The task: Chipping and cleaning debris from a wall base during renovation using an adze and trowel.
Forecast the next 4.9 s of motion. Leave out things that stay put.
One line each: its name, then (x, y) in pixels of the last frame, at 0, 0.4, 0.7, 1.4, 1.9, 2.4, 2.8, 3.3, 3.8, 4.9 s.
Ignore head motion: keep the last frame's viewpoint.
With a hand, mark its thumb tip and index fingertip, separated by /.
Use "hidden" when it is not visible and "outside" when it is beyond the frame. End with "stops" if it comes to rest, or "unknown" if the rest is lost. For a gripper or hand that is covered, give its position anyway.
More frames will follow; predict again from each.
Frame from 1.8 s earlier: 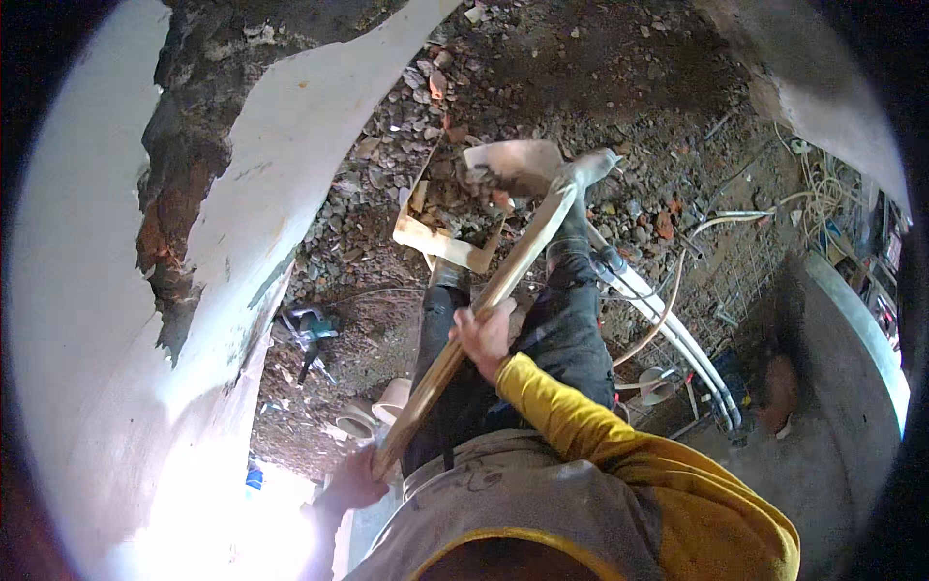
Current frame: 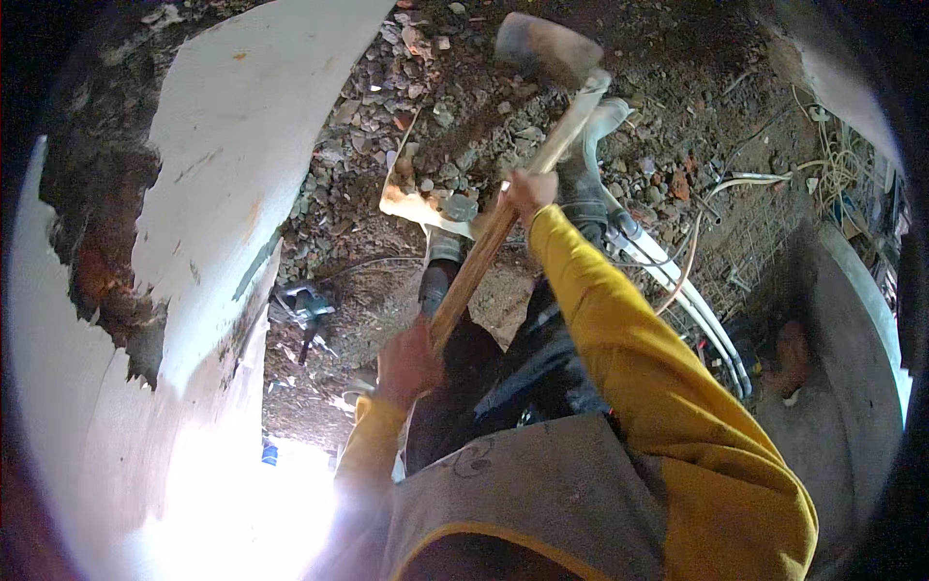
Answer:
wooden-handled hoe (adze): (520, 193) (509, 275) (555, 196) (499, 279) (712, 155) (807, 123) (790, 149) (800, 155) (791, 77) (715, 55)
cream plastic debris scoop: (436, 177) (436, 177) (436, 177) (436, 177) (436, 177) (436, 177) (436, 177) (436, 177) (436, 177) (476, 181)
left hand: (464, 344)/(453, 319) (391, 479)/(385, 463) (428, 385)/(414, 368) (382, 485)/(376, 475) (628, 320)/(626, 276) (780, 193)/(765, 170) (671, 236)/(669, 199) (331, 275)/(318, 234) (452, 321)/(439, 305) (442, 236)/(440, 238)
right hand: (551, 165)/(556, 171) (456, 325)/(475, 318) (518, 210)/(528, 206) (457, 326)/(477, 317) (673, 140)/(669, 148) (821, 117)/(809, 110) (791, 176)/(777, 158) (771, 154)/(765, 151) (836, 123)/(832, 134) (858, 188)/(867, 182)

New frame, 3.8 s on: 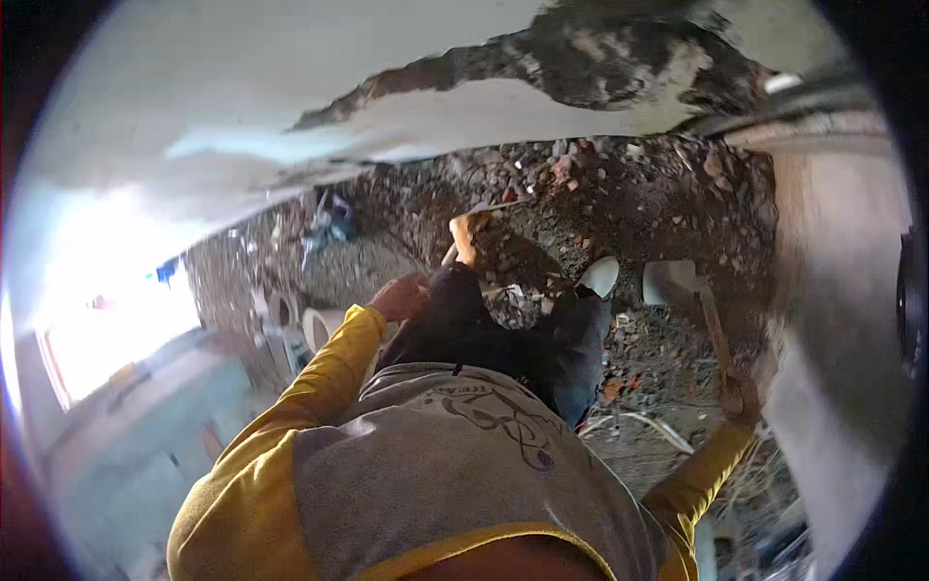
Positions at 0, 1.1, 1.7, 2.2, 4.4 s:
wooden-handled hoe (adze): (714, 327) (685, 300) (679, 311) (659, 256) (463, 269)
cream plastic debris scoop: (496, 247) (481, 256) (480, 268) (476, 262) (502, 245)
left hand: (427, 297)/(425, 287) (435, 271)/(432, 271) (453, 266)/(452, 259) (442, 264)/(444, 255) (414, 335)/(414, 338)
right hand: (728, 366)/(720, 372) (719, 409)/(730, 409) (674, 338)/(675, 343) (645, 333)/(665, 327) (448, 334)/(455, 334)

